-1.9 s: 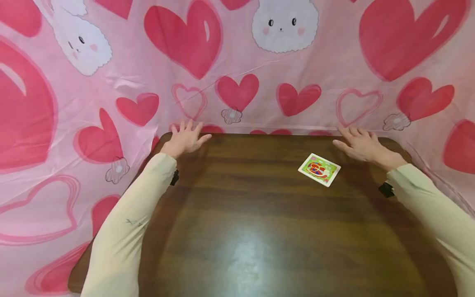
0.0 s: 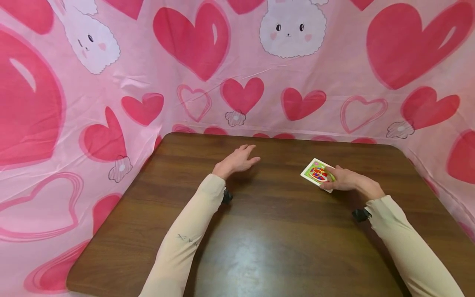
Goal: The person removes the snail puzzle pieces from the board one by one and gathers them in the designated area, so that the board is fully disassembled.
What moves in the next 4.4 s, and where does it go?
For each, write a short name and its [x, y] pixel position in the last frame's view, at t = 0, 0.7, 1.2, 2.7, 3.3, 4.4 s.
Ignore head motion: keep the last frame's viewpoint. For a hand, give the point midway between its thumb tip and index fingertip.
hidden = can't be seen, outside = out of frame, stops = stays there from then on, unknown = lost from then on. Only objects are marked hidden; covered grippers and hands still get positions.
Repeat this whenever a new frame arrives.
snail puzzle board: [319, 175] [315, 176] [302, 178] [280, 181] hidden hidden
left hand: [258, 152] [266, 164] [269, 169] unknown
right hand: [325, 179] [320, 181] [307, 182] [276, 176] [272, 177] [271, 178]

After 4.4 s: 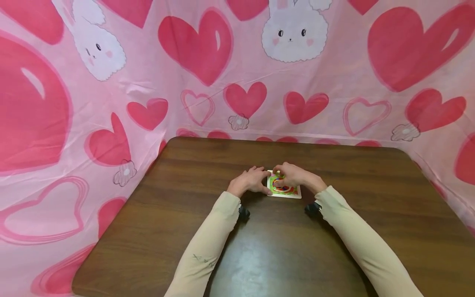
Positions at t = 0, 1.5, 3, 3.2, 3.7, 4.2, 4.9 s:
pink and green corner puzzle piece: hidden hidden hidden hidden [276, 173] [280, 171] [300, 177]
right hand: [275, 181] [274, 179] [273, 177] [274, 175] [274, 174] [279, 171] [299, 176]

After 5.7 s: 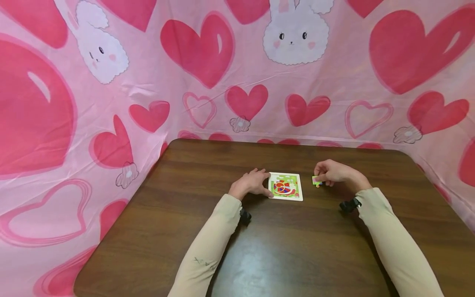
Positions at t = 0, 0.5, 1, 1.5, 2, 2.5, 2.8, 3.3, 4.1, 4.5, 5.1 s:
green edge puzzle piece: [284, 178] [284, 178] [284, 178] [284, 178] [284, 178] [284, 178] [284, 178] [283, 178] [283, 177] [284, 177] [295, 173]
right hand: [317, 180] [321, 180] [316, 178] [301, 176] [290, 181] [286, 183] [286, 183] [287, 183] [287, 180] [286, 182] [298, 178]

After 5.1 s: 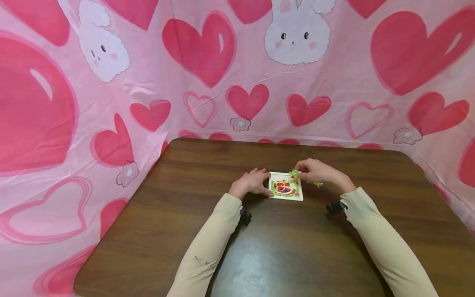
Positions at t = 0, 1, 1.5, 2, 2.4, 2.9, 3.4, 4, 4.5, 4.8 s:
green edge puzzle piece: [295, 173] [322, 177] [330, 183] stops
right hand: [298, 177] [328, 180] [337, 185] [338, 185] [337, 184] [318, 178] [304, 181] [296, 182] stops

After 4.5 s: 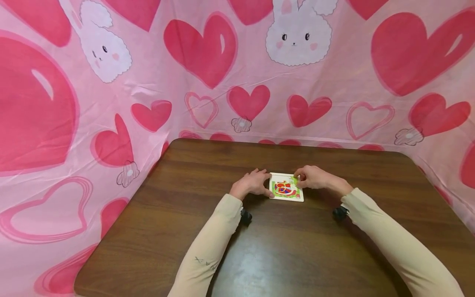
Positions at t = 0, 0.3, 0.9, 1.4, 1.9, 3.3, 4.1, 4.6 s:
green corner puzzle piece: [295, 180] [295, 180] [294, 180] [294, 179] [299, 176] [341, 183] [348, 188] [347, 189]
right hand: [296, 183] [297, 182] [296, 181] [295, 178] [301, 176] [345, 183] [351, 187] [353, 188]

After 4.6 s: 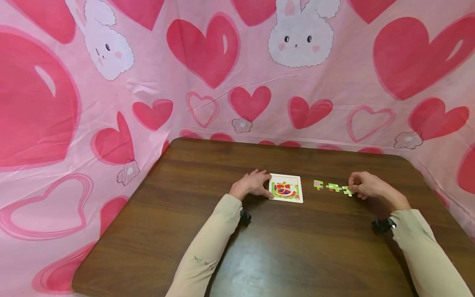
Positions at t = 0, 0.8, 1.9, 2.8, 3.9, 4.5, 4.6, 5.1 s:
right hand: [353, 189] [335, 184] [295, 185] [281, 188] stops

